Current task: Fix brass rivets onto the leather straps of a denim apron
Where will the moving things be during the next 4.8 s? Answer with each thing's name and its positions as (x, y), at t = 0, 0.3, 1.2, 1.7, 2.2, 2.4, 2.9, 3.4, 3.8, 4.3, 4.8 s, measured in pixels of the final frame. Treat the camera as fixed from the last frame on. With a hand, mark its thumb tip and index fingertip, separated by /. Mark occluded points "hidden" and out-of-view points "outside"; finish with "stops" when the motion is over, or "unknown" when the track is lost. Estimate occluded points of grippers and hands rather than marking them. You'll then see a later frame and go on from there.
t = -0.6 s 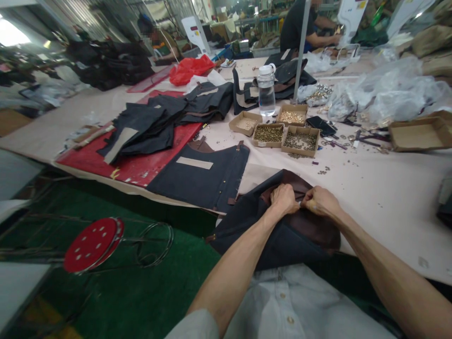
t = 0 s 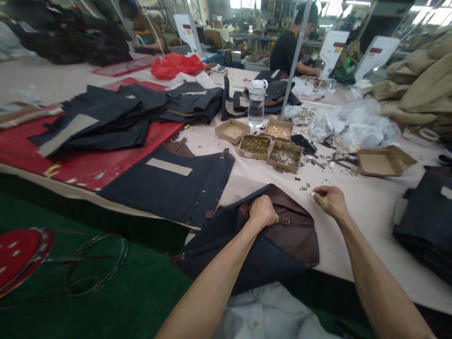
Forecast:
dark denim apron with brown lining: (254, 240) (253, 240) (248, 246) (249, 249) (251, 242) (251, 247) (253, 266) (260, 278) (238, 241) (253, 241) (262, 228)
left hand: (271, 219)/(272, 214) (270, 220)/(271, 214) (272, 226)/(270, 220) (271, 227)/(268, 223) (272, 222)/(270, 218) (272, 225)/(271, 222) (261, 220)/(261, 204) (231, 239)/(244, 218) (224, 237)/(196, 196) (229, 180)/(232, 177) (235, 223)/(234, 223)
right hand: (311, 197)/(310, 196) (311, 188)/(311, 189) (281, 228)/(280, 229) (280, 226)/(276, 227) (281, 220)/(279, 217) (282, 222)/(283, 218) (309, 231)/(307, 228) (312, 252)/(317, 255) (299, 189)/(291, 189) (289, 213)/(287, 198) (295, 207)/(287, 200)

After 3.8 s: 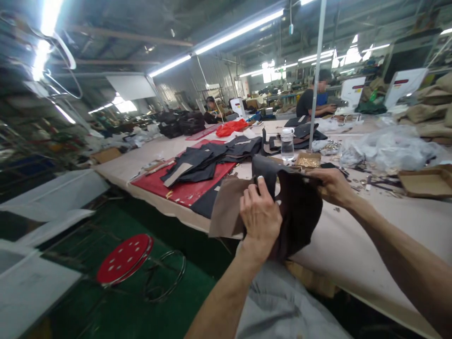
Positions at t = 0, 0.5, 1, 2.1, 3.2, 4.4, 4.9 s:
dark denim apron with brown lining: (279, 209) (289, 220) (295, 214) (285, 220) (279, 224) (276, 221) (276, 222)
left hand: (272, 201)/(261, 180) (273, 180)/(274, 179) (277, 197)/(276, 198) (300, 212)/(304, 208) (307, 223)/(307, 223) (303, 221)/(301, 215) (304, 222)/(302, 217)
right hand: (314, 185)/(310, 186) (315, 208)/(312, 197) (324, 209)/(316, 203) (319, 228)/(315, 223) (323, 230)/(322, 228) (342, 202)/(340, 203) (346, 207)/(343, 207)

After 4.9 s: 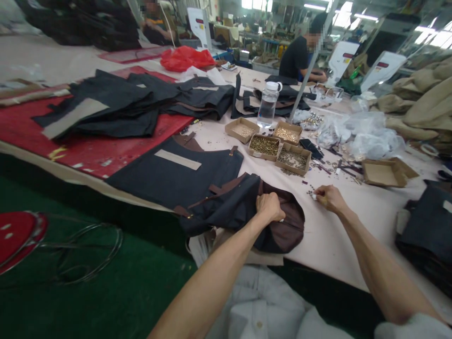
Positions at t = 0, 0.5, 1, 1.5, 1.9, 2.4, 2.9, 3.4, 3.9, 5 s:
left hand: (278, 215)/(276, 207) (280, 218)/(277, 209) (280, 219)/(278, 213) (279, 217)/(278, 212) (278, 218)/(278, 213) (281, 218)/(278, 213) (279, 218)/(279, 215) (275, 215)/(278, 213) (272, 212)/(274, 211) (299, 214)/(296, 213)
right hand: (319, 198)/(315, 196) (319, 201)/(319, 201) (291, 225)/(289, 226) (292, 221)/(288, 221) (293, 224)/(291, 224) (292, 223)/(290, 224) (292, 223)/(289, 224) (289, 219)/(286, 217) (307, 175)/(309, 177) (307, 216)/(303, 213)

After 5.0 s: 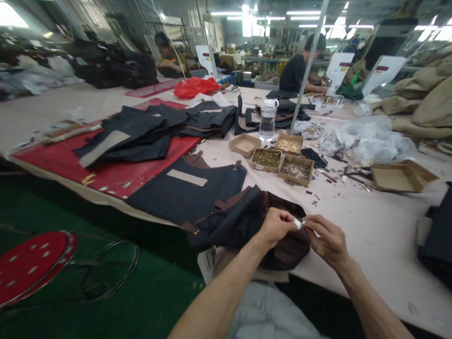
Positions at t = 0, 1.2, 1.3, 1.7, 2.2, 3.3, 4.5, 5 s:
small metal buckle ring: (303, 222) (312, 227) (312, 226) (308, 229) (311, 233) (312, 233) (312, 237) (312, 237)
left hand: (301, 226)/(299, 225) (307, 228)/(308, 229) (307, 227)/(308, 228) (302, 229)/(305, 227) (305, 234)/(307, 235) (311, 233)/(310, 228) (309, 239)/(308, 237) (307, 240)/(303, 235)
right hand: (310, 228)/(304, 225) (317, 232)/(314, 233) (317, 231)/(315, 233) (312, 234)/(309, 233) (318, 235)/(315, 239) (317, 237)/(316, 241) (316, 238)/(315, 234) (317, 239)/(315, 235)

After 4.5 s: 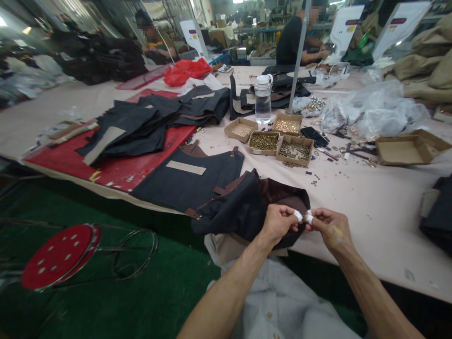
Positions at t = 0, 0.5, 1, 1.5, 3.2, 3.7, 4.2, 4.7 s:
small metal buckle ring: (304, 218) (304, 217) (302, 220) (303, 220) (365, 175) stops
left hand: (301, 219)/(301, 217) (300, 220)/(296, 215) (299, 222)/(296, 217) (300, 223)/(298, 217) (278, 196)/(277, 195) (278, 195)/(278, 197) stops
right hand: (308, 218)/(308, 214) (310, 218)/(308, 215) (309, 221)/(308, 217) (310, 223)/(309, 219) (385, 169)/(387, 166) (370, 168)/(372, 164) (312, 148)/(313, 150) (334, 139)/(337, 140)

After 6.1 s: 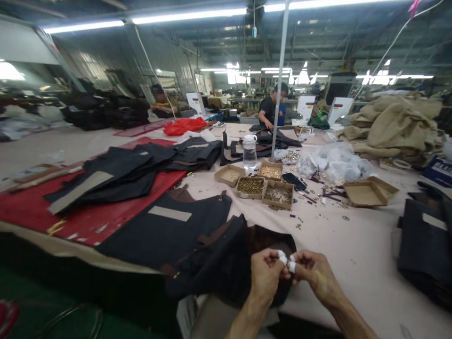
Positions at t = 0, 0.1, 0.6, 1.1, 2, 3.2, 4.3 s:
small metal buckle ring: (288, 263) (293, 261) (294, 270) (289, 270) (291, 272) (294, 280) (297, 286)
left hand: (288, 257)/(285, 255) (292, 260)/(287, 257) (292, 267)/(288, 262) (283, 274)/(288, 274) (287, 273)/(284, 267) (293, 283)/(285, 276) (297, 288)/(289, 281)
right hand: (292, 265)/(291, 263) (297, 266)/(294, 264) (300, 272)/(300, 267) (295, 270)/(293, 267) (295, 274)/(296, 264) (300, 282)/(296, 278) (300, 289)/(299, 283)

